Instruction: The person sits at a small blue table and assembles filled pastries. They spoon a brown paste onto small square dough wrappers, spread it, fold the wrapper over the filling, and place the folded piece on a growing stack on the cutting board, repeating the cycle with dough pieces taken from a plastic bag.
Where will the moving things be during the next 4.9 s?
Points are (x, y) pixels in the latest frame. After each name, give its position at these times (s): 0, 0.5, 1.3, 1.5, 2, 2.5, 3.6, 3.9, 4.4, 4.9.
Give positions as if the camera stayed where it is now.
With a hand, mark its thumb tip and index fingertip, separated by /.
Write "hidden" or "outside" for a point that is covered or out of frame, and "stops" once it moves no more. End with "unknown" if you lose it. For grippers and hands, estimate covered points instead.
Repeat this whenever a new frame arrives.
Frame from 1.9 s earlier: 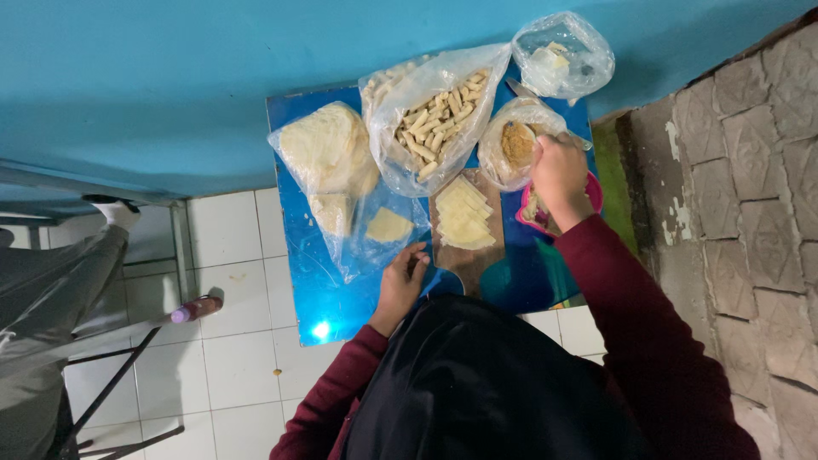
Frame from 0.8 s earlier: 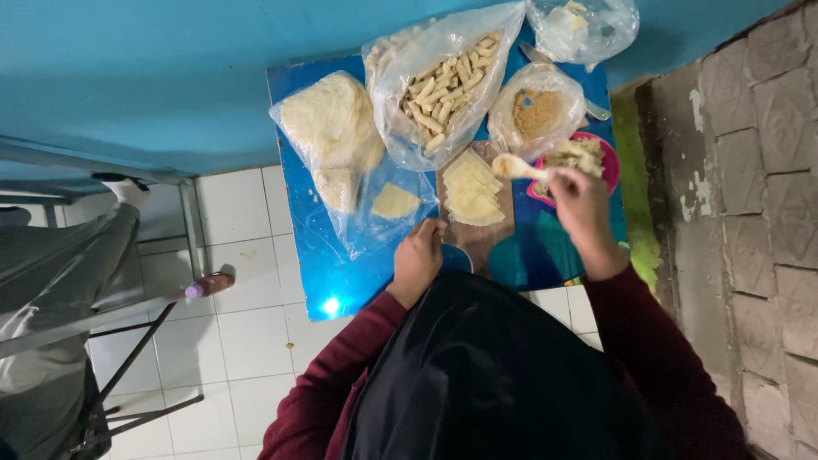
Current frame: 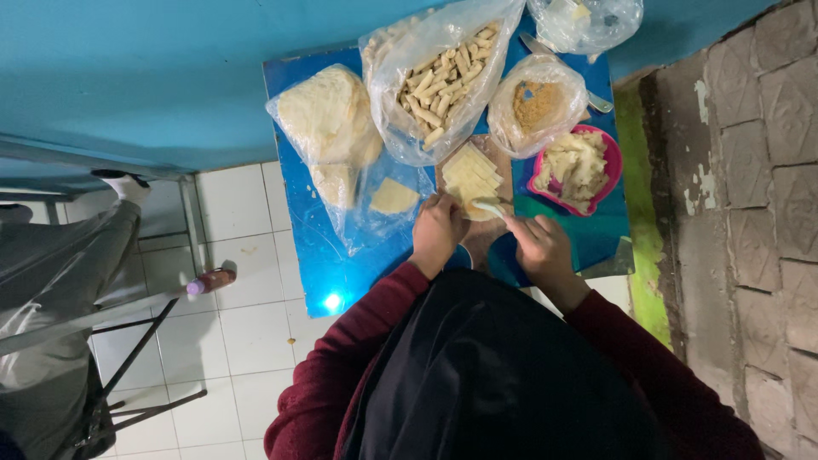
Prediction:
white plastic spoon: (492, 207) (530, 118) stops
left hand: (460, 212)/(456, 207) (470, 207)/(470, 199) (468, 216)/(472, 201) (467, 220)/(473, 206) (469, 215)/(468, 204) (469, 217)/(471, 202) (466, 219)/(468, 203) (466, 219)/(469, 203) (475, 209)/(471, 190) (474, 207)/(472, 195)
right hand: (518, 229)/(507, 214) (530, 164)/(538, 131) (491, 212)/(492, 198) (490, 215)/(486, 202) (487, 207)/(486, 203) (487, 204)/(483, 201) (473, 213)/(480, 200) (483, 212)/(481, 201) (495, 196)/(492, 193) (488, 207)/(489, 193)

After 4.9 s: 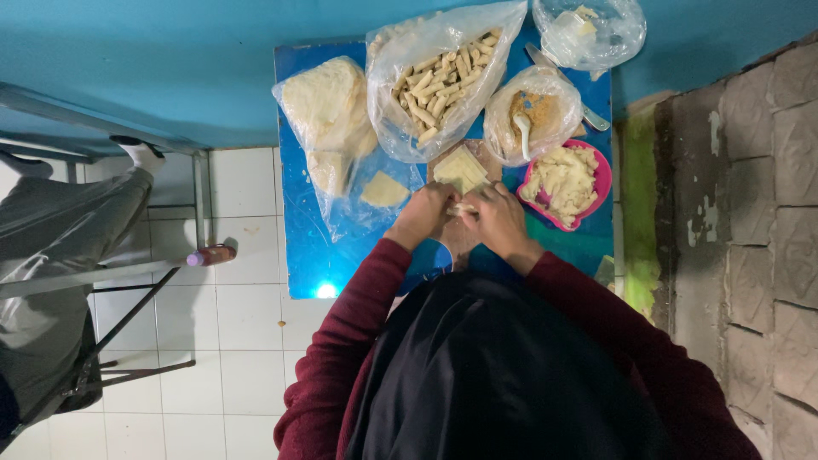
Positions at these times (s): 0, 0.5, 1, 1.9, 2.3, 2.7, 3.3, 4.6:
square dough wrapper: (460, 207) (455, 208) (453, 208) (454, 208) (456, 208) (456, 209) (454, 204) (449, 182)
left hand: (453, 213)/(453, 200) (447, 210)/(452, 202) (446, 213)/(450, 204) (449, 214)/(450, 203) (451, 218)/(452, 204) (449, 206)/(447, 202) (446, 213)/(449, 199) (440, 204)/(439, 182)
right hand: (464, 214)/(466, 200) (465, 218)/(466, 214) (464, 230)/(456, 216) (466, 233)/(454, 215) (466, 218)/(463, 210) (465, 205)/(465, 204) (461, 204)/(461, 201) (469, 191)/(459, 177)

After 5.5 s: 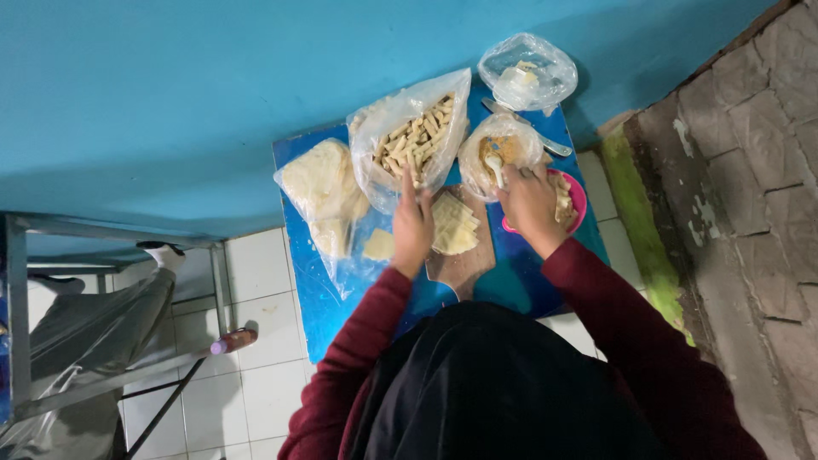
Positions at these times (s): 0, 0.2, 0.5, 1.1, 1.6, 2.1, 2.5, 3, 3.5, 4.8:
white plastic spoon: (496, 169) (493, 156) (502, 146) (510, 152) (489, 211) (471, 232) (486, 208) (498, 154) stops
left hand: (426, 195)/(405, 168) (445, 232)/(437, 209) (441, 248)/(440, 228) (437, 250)/(435, 233) (438, 250)/(432, 243) (438, 246)/(435, 243) (443, 245)/(440, 239) (453, 240)/(451, 233) (452, 249)/(452, 231) (453, 257)/(453, 243)
right hand: (501, 193)/(507, 176) (507, 183)/(504, 170) (518, 152)/(509, 139) (531, 148)/(526, 148) (519, 211)/(511, 207) (501, 252)/(484, 238) (515, 229)/(499, 213) (475, 237)/(475, 228) (469, 246)/(471, 241) (476, 249)/(465, 241)

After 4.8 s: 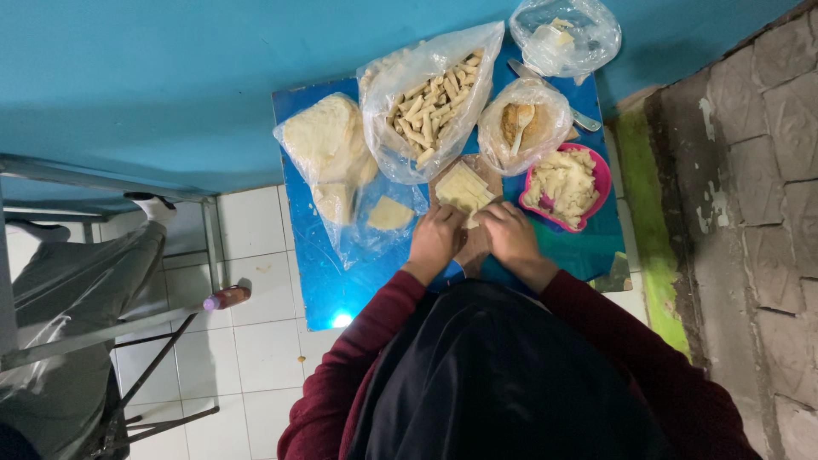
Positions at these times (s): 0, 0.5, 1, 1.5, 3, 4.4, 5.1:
square dough wrapper: (470, 218) (468, 219) (468, 218) (464, 209) (464, 204) (458, 189) hidden
left hand: (463, 232)/(464, 218) (457, 233)/(464, 217) (462, 224)/(457, 213) (455, 207)/(450, 198) (456, 210)/(460, 202) (450, 214)/(443, 190) (445, 164)/(443, 163)
right hand: (489, 225)/(478, 217) (477, 212)/(475, 211) (476, 216)/(476, 213) (474, 206)/(476, 203) (475, 206)/(473, 203) (478, 201)/(468, 185) (508, 165)/(507, 158)

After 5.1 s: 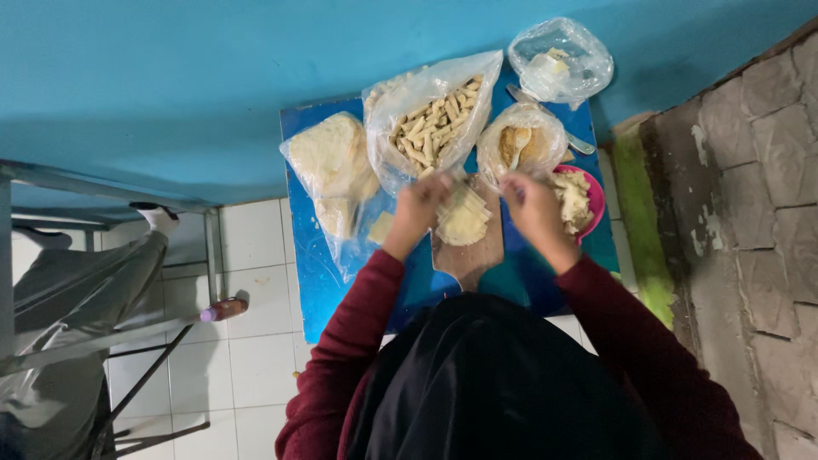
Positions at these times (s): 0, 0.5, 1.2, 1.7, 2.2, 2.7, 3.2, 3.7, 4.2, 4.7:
white plastic spoon: (519, 144) (524, 143) (518, 148) (523, 142) (534, 147) (522, 181) (480, 220) (496, 201) (528, 155) (528, 163)
left hand: (444, 186)/(442, 185) (464, 235)/(455, 209) (435, 255)/(432, 239) (430, 248)/(425, 232) (431, 246)/(426, 232) (433, 247)/(428, 235) (442, 235)/(436, 228) stops
right hand: (504, 188)/(504, 181) (514, 164)/(526, 167) (531, 153)/(542, 145) (536, 140)/(534, 140) (560, 142)/(552, 144) (548, 183)/(546, 179) (507, 232)/(497, 221) (519, 215)/(514, 205) (545, 153)/(542, 149) (556, 165)/(549, 160)

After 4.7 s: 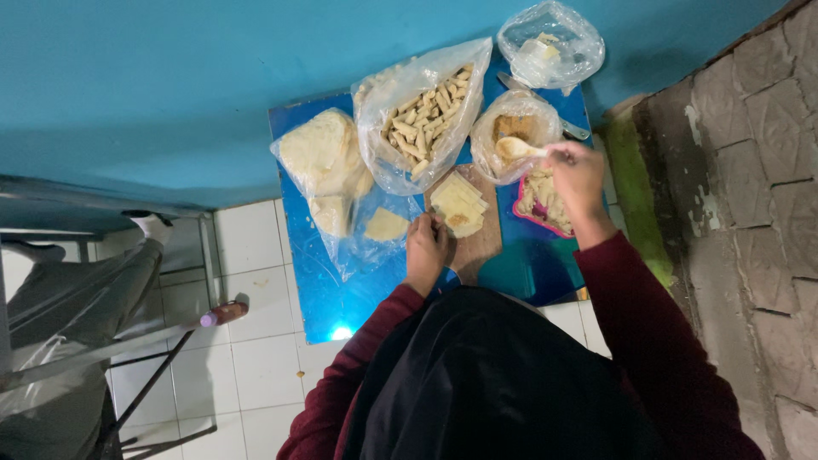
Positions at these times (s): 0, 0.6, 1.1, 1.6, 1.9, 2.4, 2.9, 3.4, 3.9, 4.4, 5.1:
white plastic spoon: (524, 149) (473, 213) (516, 133) stops
left hand: (443, 227)/(437, 222) (444, 227)/(440, 217) (449, 223)/(447, 213) (452, 228)/(454, 208) (456, 234)/(460, 206) (442, 222)/(437, 207) (452, 227)/(450, 218) (452, 235)/(453, 217) (453, 241)/(456, 222) (455, 232)/(454, 218) (455, 220)/(448, 214)
right hand: (553, 150)/(545, 145) (502, 233)/(486, 220) (520, 182)/(521, 151) (477, 223)/(480, 217) (466, 222)/(468, 214) (463, 221)/(465, 217) (470, 217)/(471, 209) (476, 227)/(473, 219) (474, 227)/(463, 219) (470, 217)/(467, 213) (464, 232)/(466, 223)

